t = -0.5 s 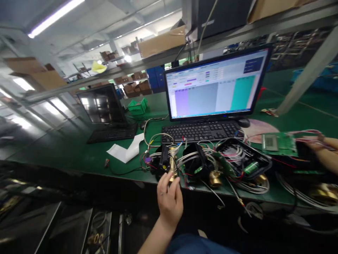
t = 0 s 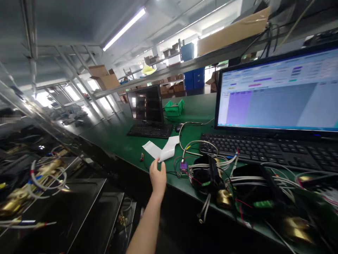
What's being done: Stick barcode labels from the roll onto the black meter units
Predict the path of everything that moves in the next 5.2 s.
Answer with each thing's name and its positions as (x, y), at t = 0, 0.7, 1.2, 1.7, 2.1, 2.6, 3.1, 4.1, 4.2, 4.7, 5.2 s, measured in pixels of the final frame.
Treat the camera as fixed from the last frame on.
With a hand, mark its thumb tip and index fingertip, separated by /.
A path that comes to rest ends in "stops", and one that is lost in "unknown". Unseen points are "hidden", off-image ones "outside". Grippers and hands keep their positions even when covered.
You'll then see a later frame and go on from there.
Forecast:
white barcode label strip: (162, 150) (203, 223) (205, 233) (224, 246) outside (204, 239) outside (204, 250) (204, 249) outside outside
left hand: (165, 164)/(164, 159) outside (204, 227)/(202, 215) outside/(230, 245) outside outside/(207, 232) (200, 243)/(196, 228) (197, 242)/(192, 226) (199, 244)/(194, 227) (217, 242)/(224, 249) (228, 247)/(231, 248)

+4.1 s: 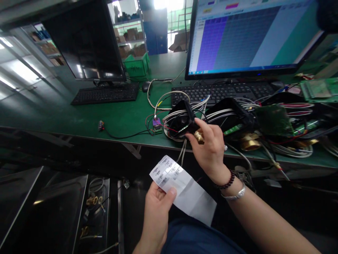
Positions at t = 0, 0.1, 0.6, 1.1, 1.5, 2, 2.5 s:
white barcode label strip: (182, 189) (183, 188) (205, 198) (218, 200) (218, 203) (213, 201) (216, 198)
left hand: (177, 186)/(170, 175) (180, 187)/(172, 175) (198, 176)/(201, 180) (210, 176)/(207, 176) (212, 180)/(206, 182) (206, 180)/(201, 182) (212, 184)/(206, 181)
right hand: (190, 134)/(193, 122) (195, 141)/(194, 130) (210, 181)/(207, 183) (224, 185)/(223, 188) (254, 140)/(248, 138) (249, 134)/(246, 127) (246, 136)/(255, 122)

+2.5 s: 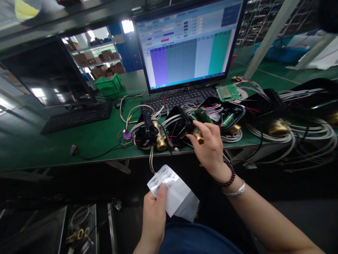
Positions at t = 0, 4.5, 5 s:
right hand: (189, 136)/(190, 125) (246, 122)/(253, 116) (241, 120)/(249, 115)

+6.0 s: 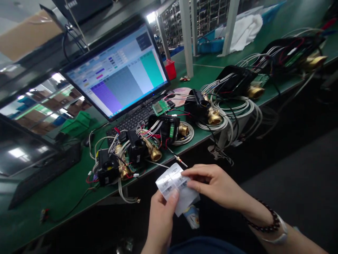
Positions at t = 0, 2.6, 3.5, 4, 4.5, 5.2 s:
white barcode label strip: (177, 189) hidden hidden hidden (188, 179) (193, 173)
right hand: (186, 183)/(179, 179) (210, 115)/(213, 109) (203, 117)/(202, 116) (198, 118)/(197, 108) (207, 108)/(206, 102) (195, 172)/(191, 166)

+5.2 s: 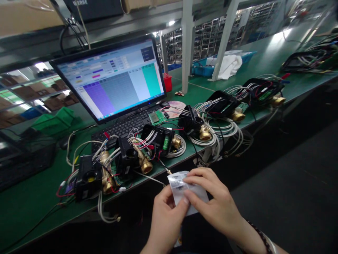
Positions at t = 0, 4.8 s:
white barcode label strip: (185, 190) (250, 152)
left hand: (192, 196)/(188, 184) (253, 142)/(242, 153)
right hand: (188, 189)/(184, 183) (264, 145)/(256, 144)

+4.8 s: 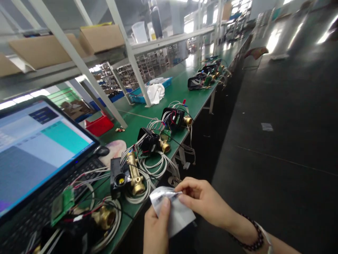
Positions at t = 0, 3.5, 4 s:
right hand: (176, 200)/(175, 196) (183, 110)/(184, 109) (183, 116)/(183, 116)

